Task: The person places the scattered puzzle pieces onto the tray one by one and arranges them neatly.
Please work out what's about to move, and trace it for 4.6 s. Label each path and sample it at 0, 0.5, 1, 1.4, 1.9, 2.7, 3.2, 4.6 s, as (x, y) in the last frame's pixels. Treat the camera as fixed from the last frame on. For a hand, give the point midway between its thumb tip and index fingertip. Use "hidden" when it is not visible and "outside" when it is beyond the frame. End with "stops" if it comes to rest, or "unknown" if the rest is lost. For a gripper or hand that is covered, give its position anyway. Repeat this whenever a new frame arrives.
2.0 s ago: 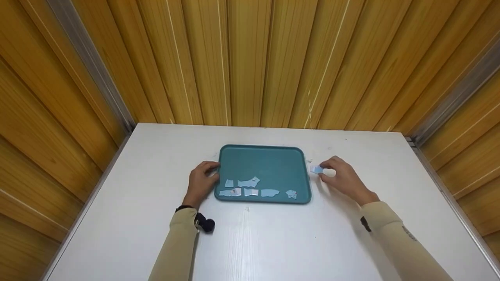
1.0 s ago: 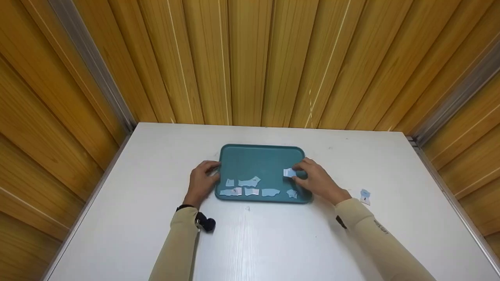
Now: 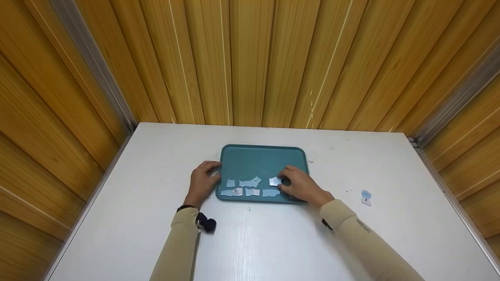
right hand: (282, 185) (280, 185) (281, 186) (289, 183) (304, 178) (337, 180) (359, 186) (372, 201)

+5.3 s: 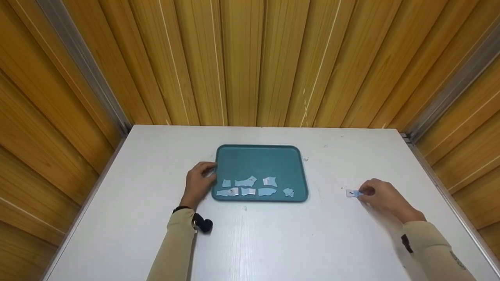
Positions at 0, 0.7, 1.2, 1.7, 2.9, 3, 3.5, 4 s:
blue and white puzzle piece with a dark mark: (354, 194) (353, 193) (351, 191) (340, 184) (305, 177) (302, 177) (293, 178) (288, 180)
right hand: (364, 199) (362, 198) (359, 197) (349, 189) (313, 182) (310, 182) (301, 183) (294, 184)

